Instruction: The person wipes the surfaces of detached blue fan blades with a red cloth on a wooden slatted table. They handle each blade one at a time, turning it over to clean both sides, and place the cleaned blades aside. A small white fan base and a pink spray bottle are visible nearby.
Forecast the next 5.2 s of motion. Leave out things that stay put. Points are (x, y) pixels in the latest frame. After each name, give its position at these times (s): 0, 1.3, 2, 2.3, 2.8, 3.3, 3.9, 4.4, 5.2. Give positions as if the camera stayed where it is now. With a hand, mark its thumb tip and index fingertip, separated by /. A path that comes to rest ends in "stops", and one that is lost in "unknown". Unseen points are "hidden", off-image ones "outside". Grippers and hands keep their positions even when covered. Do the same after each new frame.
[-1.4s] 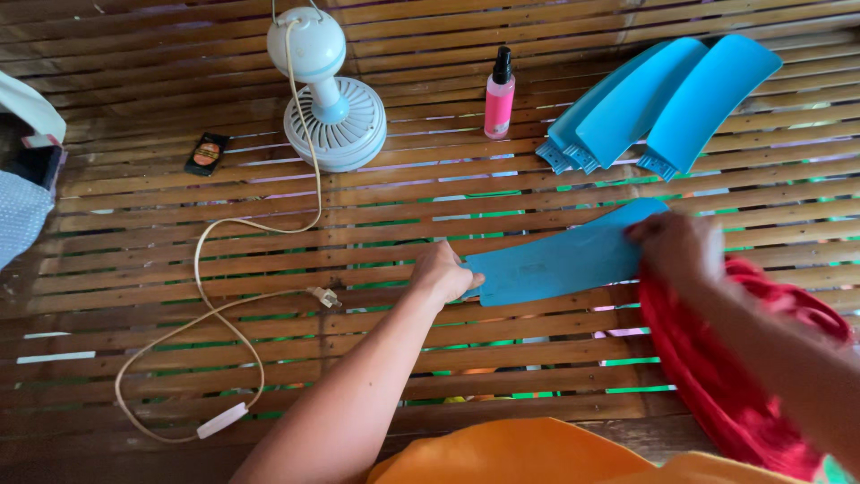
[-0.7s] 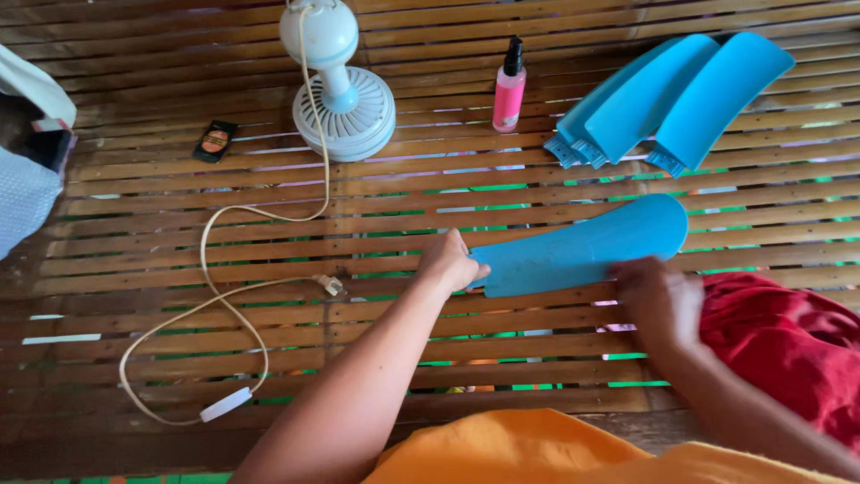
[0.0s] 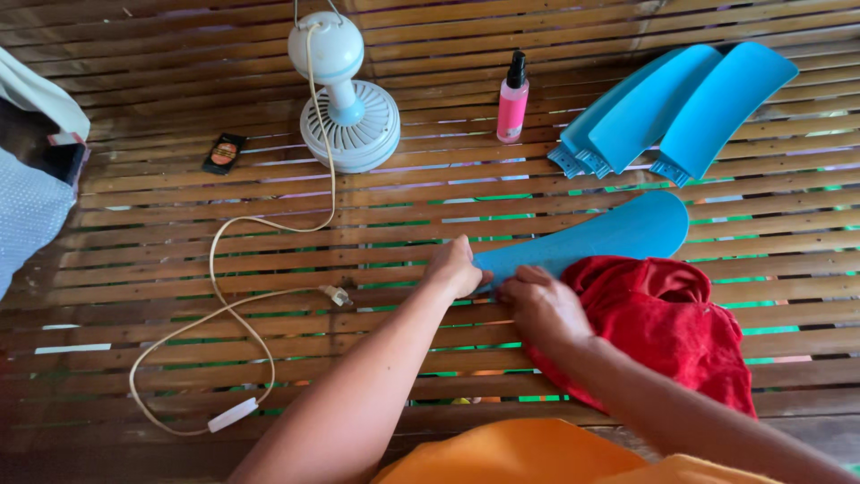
blue fan blade: (585, 246) (572, 248) (579, 258) (577, 249) (558, 223) (547, 226) (467, 276) (541, 306) (512, 258)
red cloth: (658, 329) (705, 320) (773, 308) (713, 326) (722, 324) (657, 313) (615, 324) (617, 323) (601, 207)
left hand: (491, 279)/(467, 262) (490, 274)/(462, 255) (489, 272)/(462, 256) (492, 259)/(477, 259) (468, 216)/(459, 215) (447, 188)/(448, 179) (508, 90)/(495, 101) (534, 94)/(523, 110) (488, 89)/(478, 109)
right hand: (520, 301)/(512, 293) (590, 270)/(575, 238) (627, 244)/(613, 217) (588, 280)/(567, 249) (665, 223)/(653, 215) (665, 172)/(637, 129) (612, 192)/(571, 157) (563, 138)/(546, 138) (653, 136)/(613, 113)

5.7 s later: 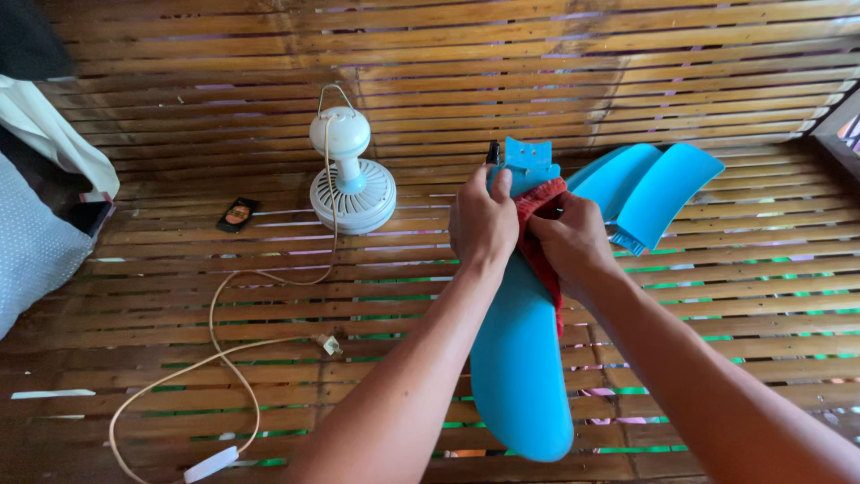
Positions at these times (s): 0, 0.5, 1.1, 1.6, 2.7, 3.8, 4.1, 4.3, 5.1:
blue fan blade: (519, 316) (530, 330) (482, 346) (476, 281) (516, 316) (506, 329) (493, 331) stops
red cloth: (542, 242) (569, 214) (548, 279) (550, 288) (587, 224) (580, 263) (572, 279) (575, 274) (568, 278)
left hand: (504, 174)/(492, 172) (509, 187)/(509, 187) (520, 210)/(520, 209) (529, 295)/(510, 218) (533, 255)/(573, 242) (512, 233)/(553, 254) (500, 238)/(551, 269) (508, 233)/(550, 260) (498, 227)/(545, 241)
right hand: (526, 219)/(521, 206) (555, 190)/(554, 179) (548, 191)/(541, 192) (591, 178)/(580, 189) (584, 168)/(567, 178) (563, 179)/(555, 189) (564, 200)/(555, 200) (561, 189)/(551, 195) (561, 194)/(554, 198)

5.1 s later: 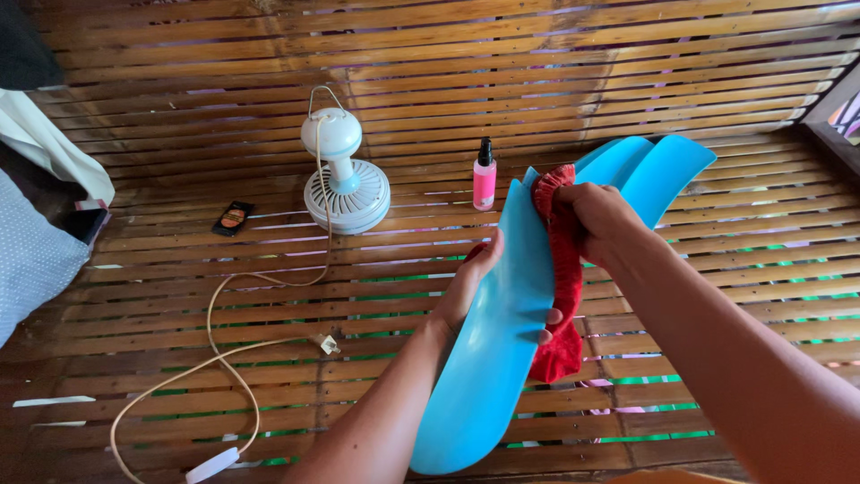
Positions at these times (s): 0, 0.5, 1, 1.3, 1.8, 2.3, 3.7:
blue fan blade: (492, 329) (495, 328) (523, 311) (519, 284) (464, 227) (534, 233) (554, 222)
red cloth: (564, 276) (556, 277) (562, 263) (519, 223) (538, 320) (571, 298) (578, 293)
left hand: (492, 226)/(541, 240) (507, 227)/(548, 251) (504, 190)/(502, 223) (445, 142)/(445, 171) (361, 177)/(361, 180) (427, 229)/(422, 245) (512, 241)/(515, 281)
right hand: (556, 191)/(549, 195) (553, 195)/(551, 212) (548, 189)/(534, 183) (520, 217)/(508, 221) (572, 262)/(556, 253) (632, 212)/(623, 209) (587, 176)/(595, 174)

